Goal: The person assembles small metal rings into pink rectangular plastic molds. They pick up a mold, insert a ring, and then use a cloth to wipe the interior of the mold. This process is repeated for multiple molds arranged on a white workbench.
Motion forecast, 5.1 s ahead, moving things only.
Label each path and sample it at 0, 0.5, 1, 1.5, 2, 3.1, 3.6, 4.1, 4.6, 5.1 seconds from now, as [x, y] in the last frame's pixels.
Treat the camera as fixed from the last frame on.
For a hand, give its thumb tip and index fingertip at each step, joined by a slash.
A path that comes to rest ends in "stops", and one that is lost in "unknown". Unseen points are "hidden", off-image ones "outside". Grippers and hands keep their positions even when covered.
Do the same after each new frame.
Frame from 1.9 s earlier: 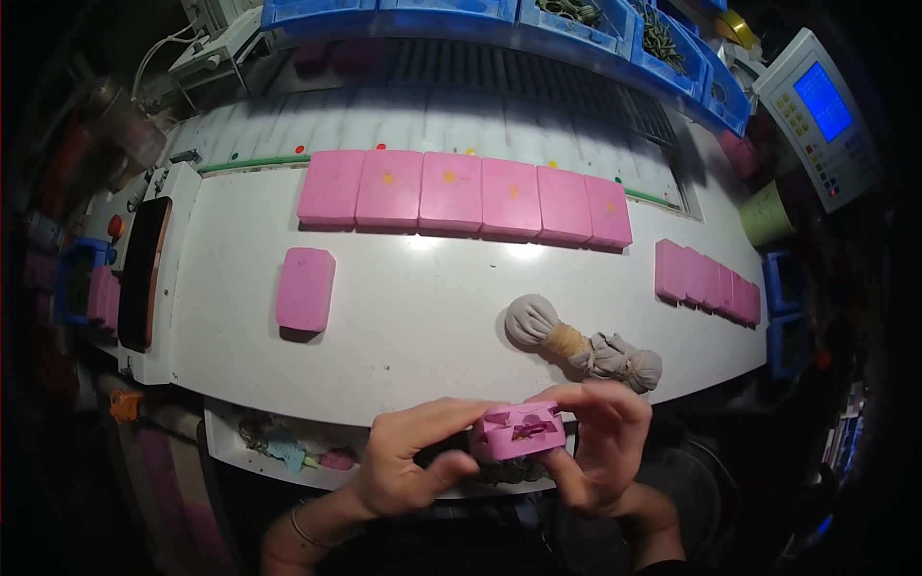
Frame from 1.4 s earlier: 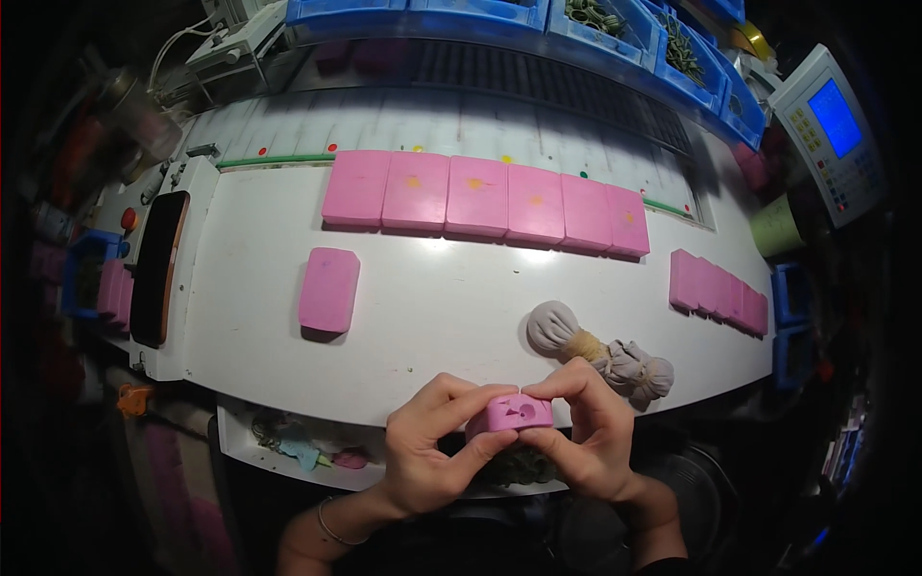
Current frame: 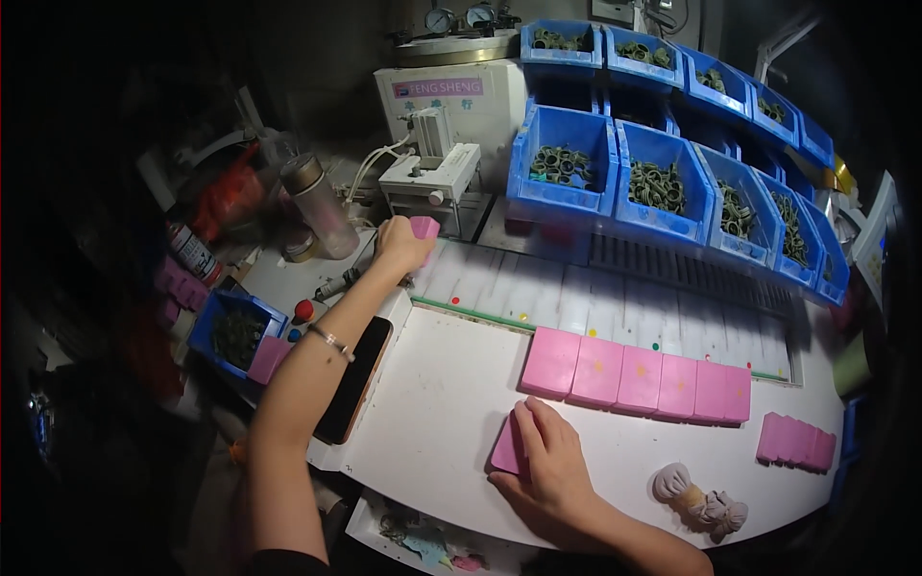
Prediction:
pink rectangular mold: [424, 233] [447, 247] hidden hidden hidden hidden hidden hidden hidden hidden
pink rectangular mold: [510, 444] [567, 445] [632, 496] [590, 462] [628, 505] [609, 533] [602, 541] [595, 560] [601, 560] [602, 565]
small pink and yellow mold insert: hidden hidden hidden [607, 517] hidden hidden hidden [630, 515] stops
dark green ring: hidden hidden hidden [588, 462] hidden [614, 533] [637, 554] [625, 531] [622, 527] [616, 538]
left hand: [435, 242]/[417, 243] [576, 382]/[567, 365] [643, 516]/[650, 464] [587, 427]/[607, 443] [635, 501]/[642, 486] [597, 477]/[618, 509] [602, 481]/[641, 507] [613, 535]/[615, 527] [626, 546]/[627, 529] [618, 547]/[626, 529]
right hand: [500, 475]/[526, 408] [547, 478]/[603, 415] [641, 504]/[628, 527] [621, 527]/[619, 546] [615, 532]/[652, 487] [616, 544]/[628, 534] [639, 554]/[652, 538] [643, 546]/[654, 525] [639, 552]/[648, 531] [637, 548]/[634, 547]

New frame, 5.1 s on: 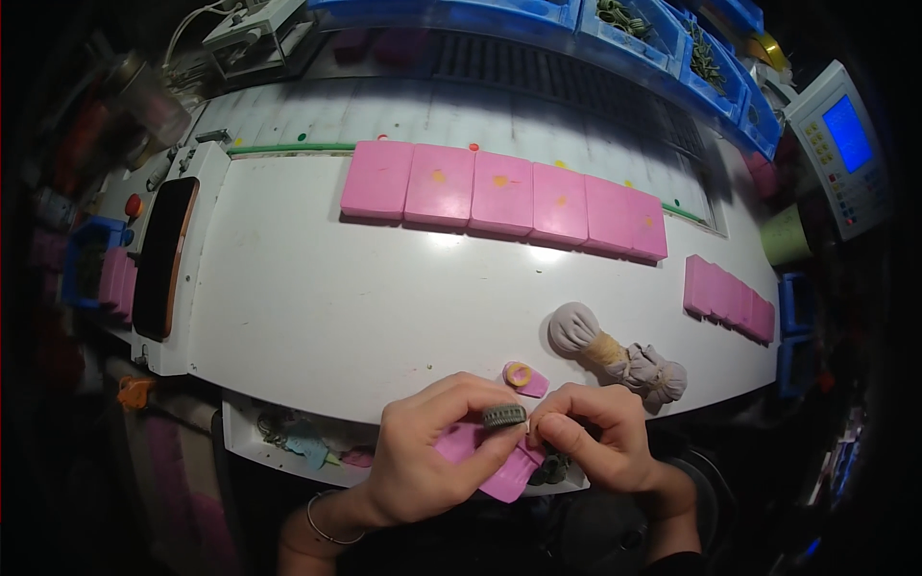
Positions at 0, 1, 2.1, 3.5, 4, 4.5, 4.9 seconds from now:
pink rectangular mold: [493, 458] [460, 423] [511, 421] [485, 393] [485, 375] [476, 376] [500, 393]
tied grey cloth bundle: [617, 357] [617, 357] [617, 357] [604, 351] [560, 407] [569, 394] [540, 394]
dark green ring: [503, 416] [540, 407] hidden hidden hidden hidden hidden
left hand: [510, 429]/[512, 403] [475, 405]/[511, 382] [575, 495]/[534, 344] [461, 369]/[470, 344] [450, 367]/[465, 331] [454, 367]/[464, 331] [498, 378]/[490, 324]
right hand: [536, 430]/[535, 429] [547, 433]/[540, 417] [509, 297]/[495, 351] [609, 392]/[607, 335] [547, 427]/[523, 390] [544, 441]/[523, 397] [553, 431]/[520, 376]

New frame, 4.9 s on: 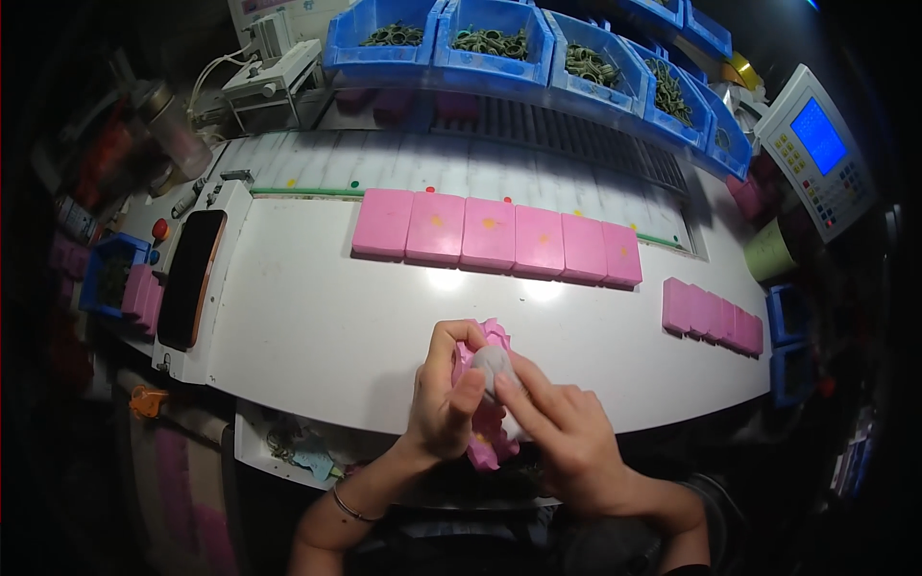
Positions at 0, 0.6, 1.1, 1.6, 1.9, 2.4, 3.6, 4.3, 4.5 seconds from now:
pink rectangular mold: [486, 396] [489, 395] [481, 377] [518, 424] [498, 426] [445, 418] [479, 413] [500, 416] [501, 411]
tied grey cloth bundle: [521, 399] [563, 441] [533, 426] [597, 373] stops
small pink and yellow mold insert: hidden hidden hidden hidden hidden [505, 389] [499, 424] hidden hidden
left hand: [481, 378]/[478, 341] [449, 356]/[471, 325] [448, 344]/[459, 321] [532, 417]/[515, 326] [508, 430]/[516, 385] [467, 427]/[472, 409] [454, 409]/[469, 364] [487, 410]/[499, 374] [485, 418]/[514, 384]
right hand: [537, 436]/[502, 381] [589, 466]/[569, 430] [570, 460]/[529, 407] [515, 409]/[530, 385] [508, 421]/[524, 400] [511, 396]/[519, 370] [514, 423]/[527, 423] [507, 416]/[502, 383] [529, 420]/[516, 389]

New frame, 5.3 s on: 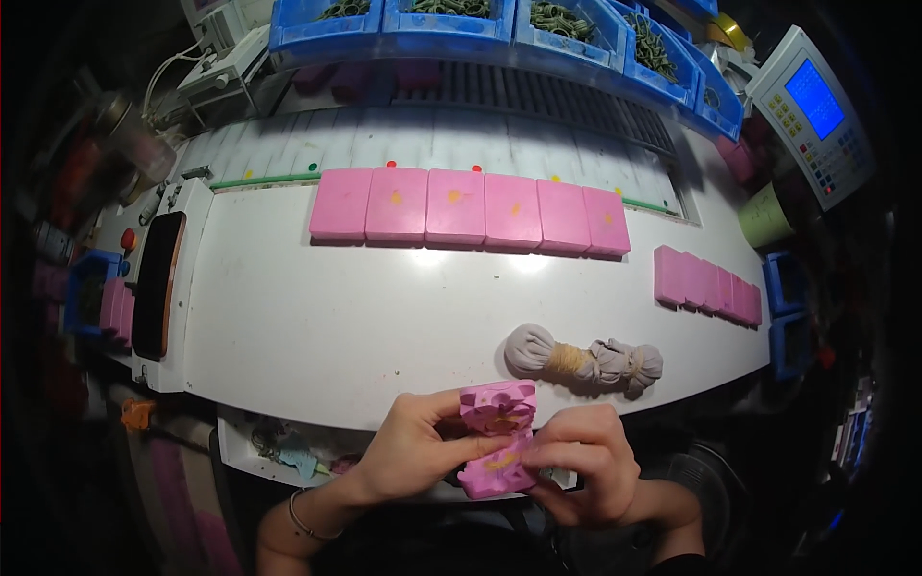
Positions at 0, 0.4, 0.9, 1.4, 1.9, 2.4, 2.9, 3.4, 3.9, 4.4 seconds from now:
pink rectangular mold: [497, 438] [479, 482] [499, 440] [482, 407] [242, 118] [208, 139] hidden hidden hidden hidden
left hand: [499, 440]/[510, 403] [456, 486]/[542, 417] [446, 460]/[519, 415] [496, 419]/[506, 361] [247, 131]/[238, 131] [268, 148]/[256, 119] [224, 280]/[217, 236] [242, 527]/[204, 508] [226, 560]/[209, 550] [240, 543]/[200, 521]
right hand: [514, 475]/[531, 454] [516, 489]/[538, 480] [516, 458]/[549, 416] [502, 418]/[501, 365] [486, 383]/[477, 343] [573, 316]/[575, 277] [600, 263]/[597, 203] [541, 302]/[484, 259] [483, 369]/[462, 324] [452, 469]/[415, 435]

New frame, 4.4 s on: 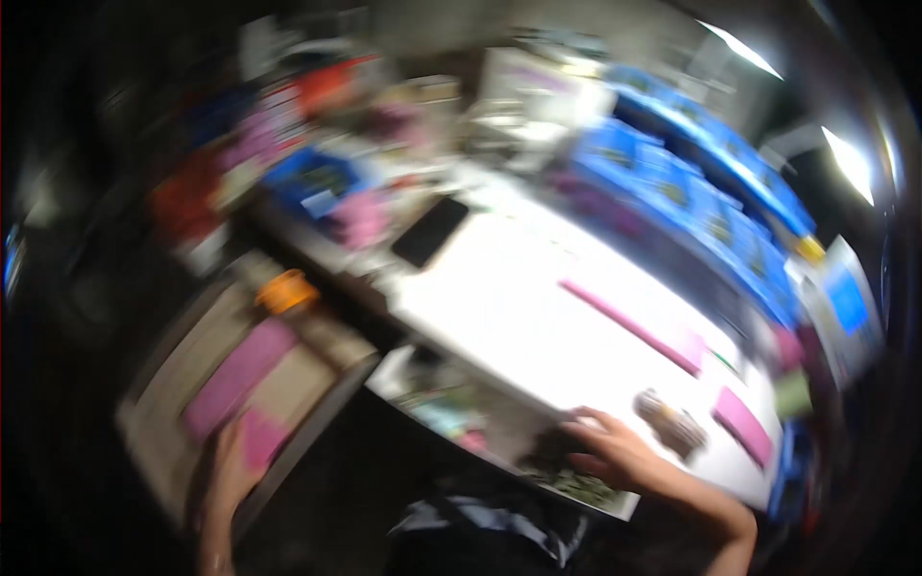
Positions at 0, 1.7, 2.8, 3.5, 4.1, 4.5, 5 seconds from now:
pink rectangular mold: [762, 451] [762, 451] [760, 466] [681, 482] [653, 435] [648, 399] [628, 399]
dark green ornate ring: hidden hidden hidden hidden [647, 412] [642, 391] [644, 394]
left hand: [266, 460]/[246, 415] [389, 381]/[382, 349] [312, 389]/[300, 376] [674, 453]/[664, 485] [642, 386]/[648, 419] [638, 362]/[637, 409] [633, 374]/[635, 384]
right hand: [575, 462]/[568, 426] [600, 434]/[610, 415] [749, 471]/[764, 457] [653, 506]/[707, 460] [653, 434]/[670, 409] [652, 387]/[658, 385] [649, 401]/[665, 388]

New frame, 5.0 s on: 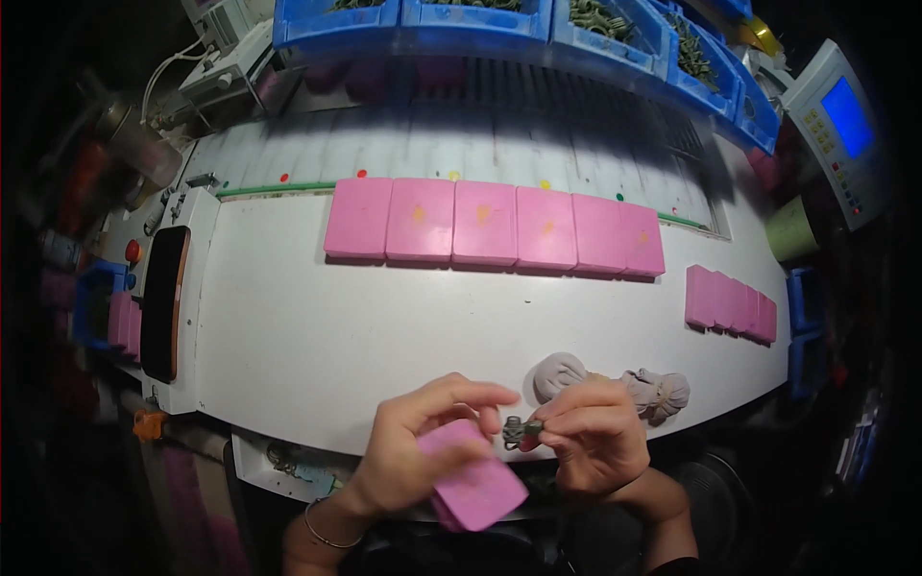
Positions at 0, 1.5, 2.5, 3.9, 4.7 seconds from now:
pink rectangular mold: [471, 477] [544, 443] [491, 412] [492, 373] [548, 381]
tied grey cloth bundle: [612, 386] [612, 386] [555, 393] [581, 371] [604, 385]
left hand: [475, 418]/[506, 397] [460, 353]/[495, 356] [443, 322]/[503, 366] [458, 347]/[485, 309] [511, 342]/[524, 356]
right hand: [535, 430]/[556, 415] [599, 454]/[587, 432] [537, 412]/[509, 383] [559, 426]/[560, 354] [829, 186]/[840, 180]

